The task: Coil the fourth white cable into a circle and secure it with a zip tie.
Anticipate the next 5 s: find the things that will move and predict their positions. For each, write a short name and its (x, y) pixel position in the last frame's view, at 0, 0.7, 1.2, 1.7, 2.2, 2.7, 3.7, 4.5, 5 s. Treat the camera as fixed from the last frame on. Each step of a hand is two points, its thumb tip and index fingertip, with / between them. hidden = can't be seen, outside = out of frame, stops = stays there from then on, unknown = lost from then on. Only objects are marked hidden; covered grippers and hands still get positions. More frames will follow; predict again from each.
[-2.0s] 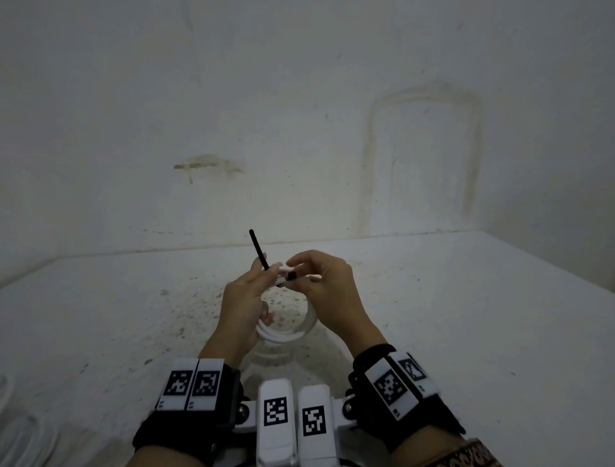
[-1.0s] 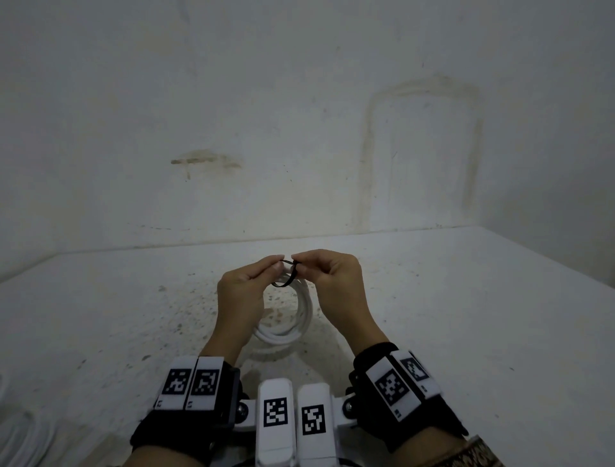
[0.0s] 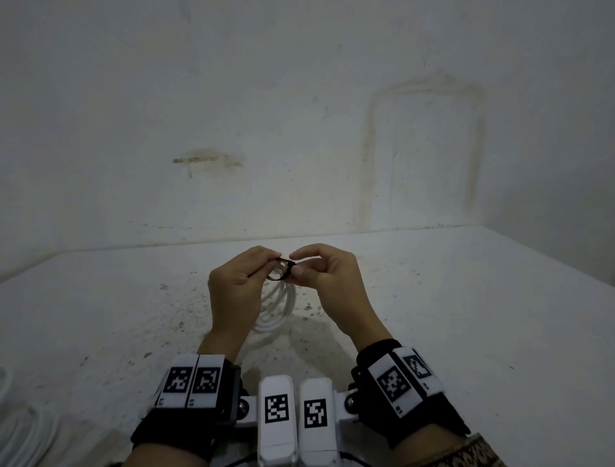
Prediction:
coiled white cable: (274, 300) (270, 295) (277, 293) (274, 291) (278, 287) (283, 288) (280, 294) (276, 298) (273, 298)
black zip tie: (283, 269) (281, 269) (288, 266) (277, 257) (261, 285) (273, 280) (280, 260) (282, 264) (285, 264)
left hand: (274, 260)/(283, 254) (272, 258)/(277, 254) (281, 257)/(286, 256) (263, 252)/(269, 244) (268, 253)/(269, 244) (276, 250)/(276, 242) (269, 252)/(263, 237) (269, 260)/(272, 250) (268, 259)/(272, 252)
right hand: (296, 270)/(290, 261) (296, 273)/(292, 268) (300, 266)/(294, 260) (278, 284)/(282, 266) (272, 295)/(267, 290) (273, 300)/(265, 291) (291, 259)/(289, 244) (288, 267)/(281, 250) (289, 265)/(286, 252)

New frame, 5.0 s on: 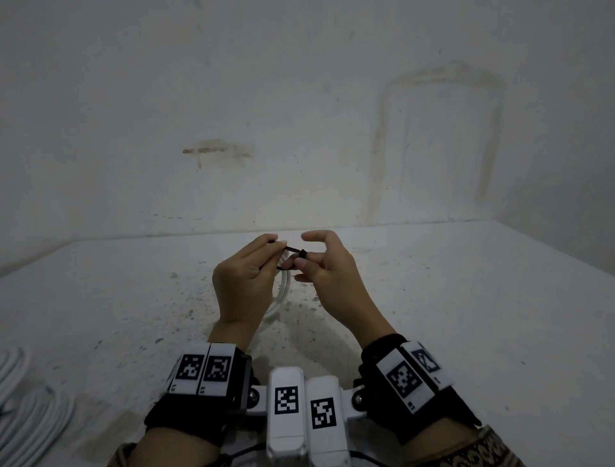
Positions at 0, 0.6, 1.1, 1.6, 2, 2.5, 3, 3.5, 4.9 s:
coiled white cable: (282, 288) (280, 289) hidden hidden hidden hidden hidden hidden (297, 304)
black zip tie: (294, 255) (292, 256) (292, 257) (292, 255) (296, 257) (297, 257) (299, 257) (297, 262) (312, 273)
left hand: (277, 249)/(281, 243) (277, 249)/(280, 242) (278, 249)/(283, 243) (282, 244)/(286, 240) (283, 249)/(291, 243) (285, 248)/(291, 243) (289, 247)/(295, 244) (294, 247)/(299, 248) (294, 259)/(298, 252)
right hand: (298, 256)/(296, 243) (295, 262)/(297, 257) (295, 266)/(295, 259) (292, 264)/(293, 258) (296, 266)/(294, 260) (293, 263)/(295, 254) (299, 260)/(296, 251) (299, 263)/(301, 257) (317, 251)/(320, 261)

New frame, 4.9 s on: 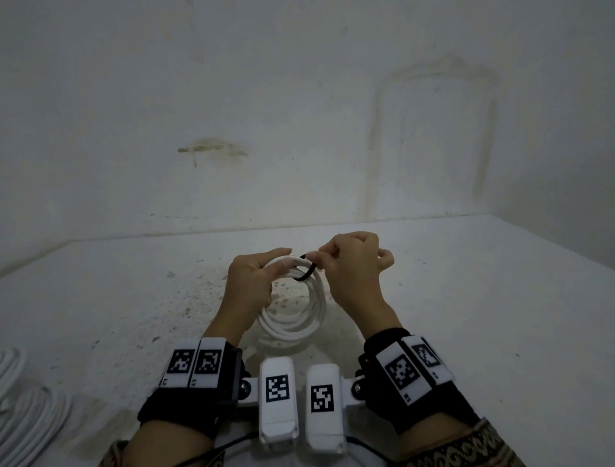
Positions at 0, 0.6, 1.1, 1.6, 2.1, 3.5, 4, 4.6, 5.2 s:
coiled white cable: (292, 300) (289, 308) (289, 309) (292, 312) (293, 313) (293, 312) (282, 292) (143, 269) outside
black zip tie: (307, 270) (301, 278) (298, 286) (312, 271) (306, 277) (310, 261) (280, 245) (126, 213) outside
left hand: (289, 256)/(293, 249) (291, 263)/(302, 250) (307, 275)/(309, 259) (312, 272)/(317, 252) (312, 271)/(319, 257) (303, 273)/(305, 251) (274, 250)/(279, 251) (117, 240)/(115, 241) outside
right hand: (311, 247)/(314, 258) (304, 253)/(312, 263) (307, 252)/(314, 267) (316, 245)/(321, 256) (317, 247)/(317, 255) (304, 242)/(305, 251) (290, 274)/(297, 259) (158, 241)/(163, 259) outside

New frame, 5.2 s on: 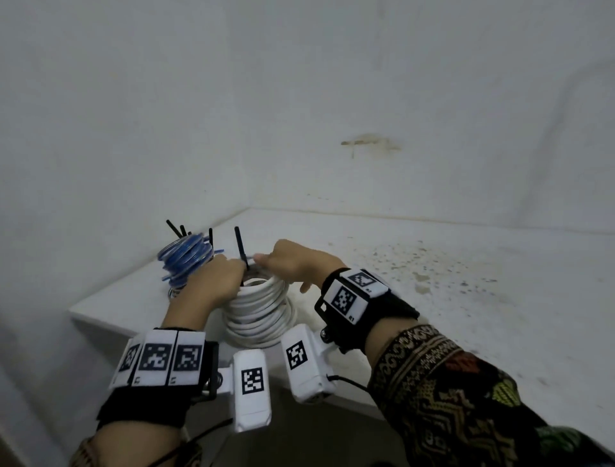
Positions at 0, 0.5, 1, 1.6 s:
coiled white cable: (258, 280) (258, 271) (236, 275) (254, 275)
black zip tie: (241, 249) (239, 236) (246, 242) (245, 245)
left hand: (227, 268)/(234, 266) (253, 235)/(237, 264) (300, 251)/(294, 240) (276, 281)/(233, 259)
right hand: (257, 254)/(273, 274) (272, 225)/(280, 252) (364, 232)/(373, 260) (269, 268)/(272, 282)

